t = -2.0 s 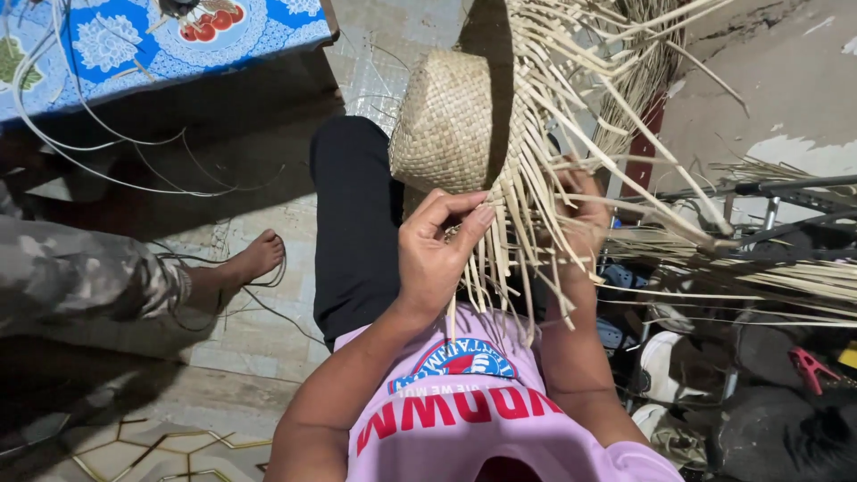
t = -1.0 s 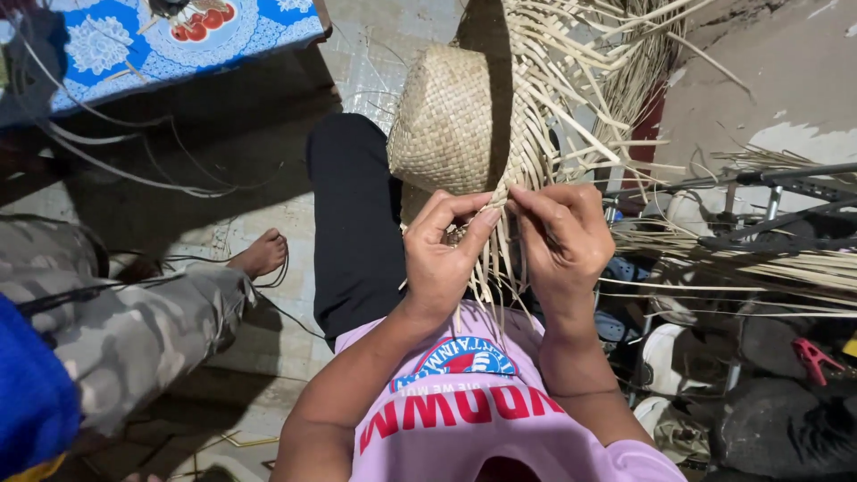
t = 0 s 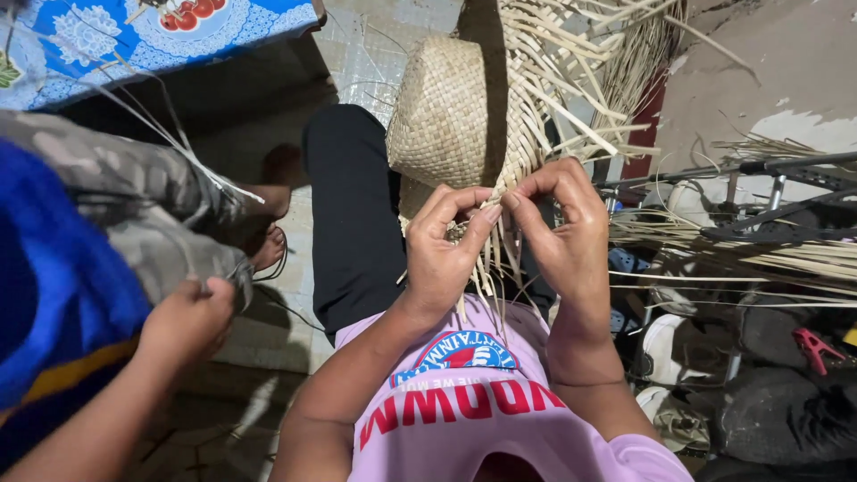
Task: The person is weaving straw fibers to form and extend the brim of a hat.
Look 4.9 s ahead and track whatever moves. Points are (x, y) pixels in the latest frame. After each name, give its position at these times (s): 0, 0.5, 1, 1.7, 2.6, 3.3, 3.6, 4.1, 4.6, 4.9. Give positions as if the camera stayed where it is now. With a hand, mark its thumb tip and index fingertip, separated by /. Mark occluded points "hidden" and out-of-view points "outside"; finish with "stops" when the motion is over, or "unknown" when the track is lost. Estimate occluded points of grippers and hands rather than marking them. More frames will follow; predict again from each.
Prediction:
partly woven straw hat: (487, 112) (481, 112) (478, 112) (483, 110) (501, 109) (485, 108) (483, 107) (478, 112) (468, 112) (465, 114)
left hand: (496, 210)/(494, 193) (503, 211)/(494, 192) (500, 209)/(490, 190) (499, 211)/(491, 187) (495, 205)/(489, 175) (486, 194)/(480, 180) (472, 180)/(476, 171) (481, 198)/(489, 179) (496, 208)/(486, 182) (486, 202)/(477, 187)
right hand: (505, 193)/(516, 197) (506, 184)/(516, 196) (509, 183)/(517, 195) (511, 183)/(521, 195) (479, 225)/(499, 219) (472, 226)/(483, 230) (485, 225)/(493, 227) (492, 192)/(511, 188) (502, 181)/(504, 185) (498, 177)/(501, 181)

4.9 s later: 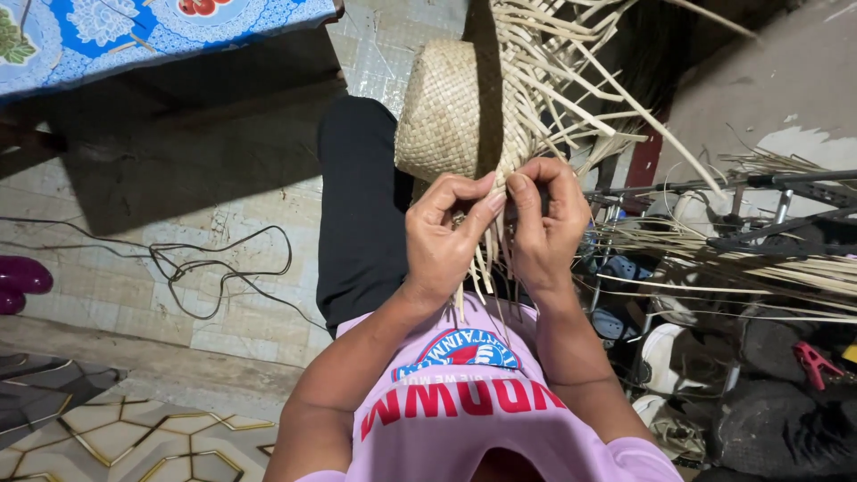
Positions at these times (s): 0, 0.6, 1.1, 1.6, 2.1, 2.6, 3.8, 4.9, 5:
partly woven straw hat: (486, 110) (471, 110) (468, 113) (473, 107) (471, 106) (469, 107) (470, 102) (496, 97) (499, 98)
left hand: (502, 198)/(494, 183) (489, 198)/(477, 169) (497, 201)/(482, 173) (462, 169)/(471, 153) (471, 188)/(465, 158) (479, 191)/(471, 182) (440, 129)/(475, 134) (490, 186)/(483, 176) (495, 190)/(486, 181)
right hand: (516, 174)/(518, 178) (476, 214)/(487, 216) (474, 220)/(479, 231) (489, 207)/(489, 203) (465, 215)/(477, 215) (465, 213)/(470, 218) (494, 184)/(499, 177) (480, 217)/(487, 233) (477, 219)/(487, 236)

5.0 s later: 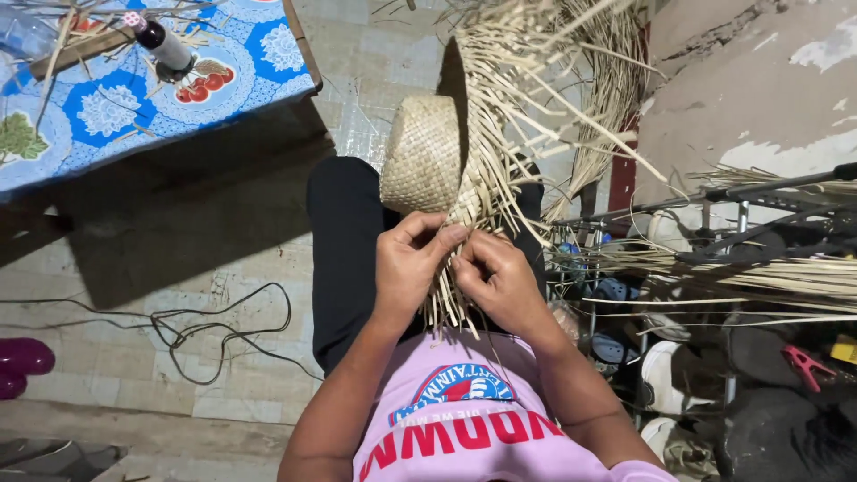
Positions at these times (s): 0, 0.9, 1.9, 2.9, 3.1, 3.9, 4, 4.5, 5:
partly woven straw hat: (461, 150) (447, 148) (443, 145) (430, 149) (432, 151) (429, 152) (429, 149) (437, 153) (442, 153)
left hand: (467, 232)/(459, 224) (445, 211)/(444, 207) (434, 206)/(446, 193) (451, 214)/(445, 204) (445, 211)/(445, 211) (428, 221)/(432, 197) (431, 222)/(432, 197) (455, 236)/(450, 227) (460, 238)/(454, 227)
right hand: (453, 259)/(465, 274) (479, 246)/(481, 254) (472, 241)/(460, 234) (453, 245)/(456, 250) (448, 244)/(458, 249) (448, 237)/(453, 233) (442, 238)/(456, 232) (450, 249)/(457, 252) (456, 251)/(462, 260)

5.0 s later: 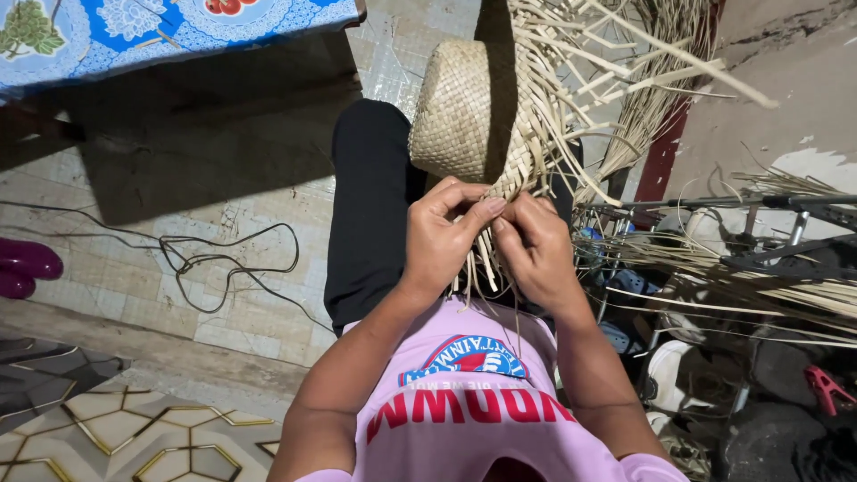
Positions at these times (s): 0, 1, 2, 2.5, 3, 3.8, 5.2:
left hand: (502, 205)/(496, 194) (467, 174)/(487, 187) (500, 203)/(495, 190) (494, 180)/(493, 176) (504, 185)/(500, 186) (493, 200)/(490, 195) (495, 198)/(493, 194)
right hand: (495, 220)/(499, 229) (494, 218)/(503, 216) (497, 214)/(502, 221) (490, 221)/(496, 226) (496, 214)/(497, 215) (483, 228)/(491, 246) (488, 218)/(490, 234)

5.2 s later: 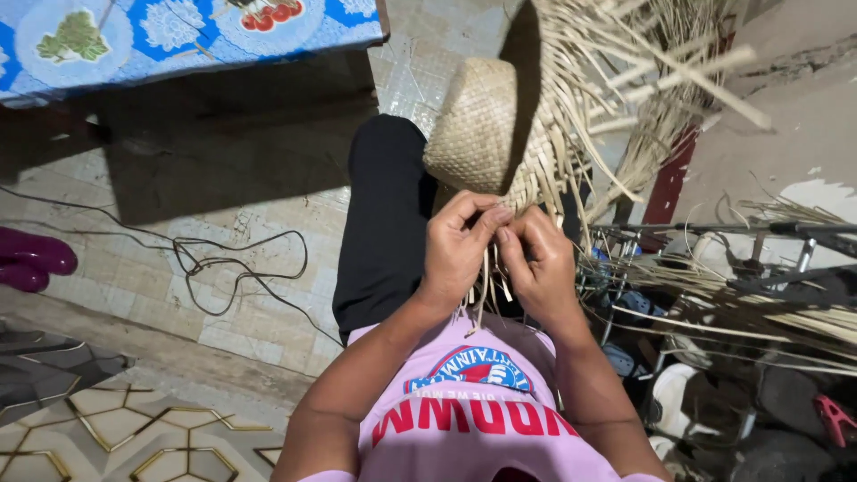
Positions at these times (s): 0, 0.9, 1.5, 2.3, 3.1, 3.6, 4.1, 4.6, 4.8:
left hand: (509, 210)/(507, 206) (502, 189)/(510, 200) (504, 208)/(508, 188) (508, 204)/(507, 201) (517, 220)/(515, 199) (511, 224)/(507, 216) (519, 219)/(512, 214) (508, 192)/(506, 212) (478, 175)/(504, 195)
right hand: (502, 229)/(503, 245) (510, 227)/(514, 234) (510, 222)/(515, 225) (496, 236)/(503, 249) (511, 232)/(517, 235) (503, 233)/(506, 241) (500, 237)/(503, 249) (492, 244)/(495, 257) (505, 237)/(504, 251)

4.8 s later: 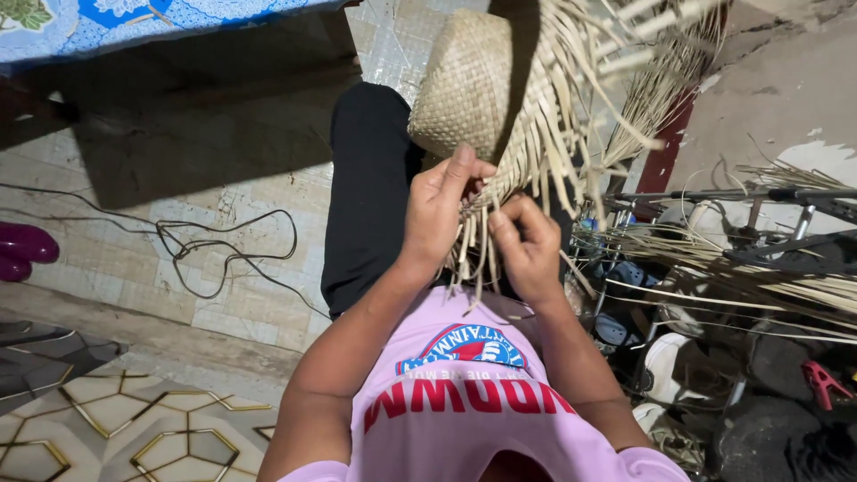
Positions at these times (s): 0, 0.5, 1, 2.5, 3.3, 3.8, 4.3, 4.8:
partly woven straw hat: (509, 91) (518, 93) (521, 94) (541, 100) (532, 100) (525, 95) (517, 89) (518, 90)
left hand: (466, 150)/(494, 171) (499, 193)/(498, 172) (506, 196)/(517, 180) (517, 190)/(517, 196) (521, 190)/(519, 189) (515, 184)/(515, 183) (499, 183)/(502, 153) (507, 192)/(505, 157)
right hand: (497, 216)/(496, 231) (505, 197)/(514, 194) (509, 204)/(522, 203) (507, 221)/(515, 214) (496, 221)/(516, 220) (502, 214)/(513, 213) (514, 204)/(517, 201) (517, 203)/(523, 199)

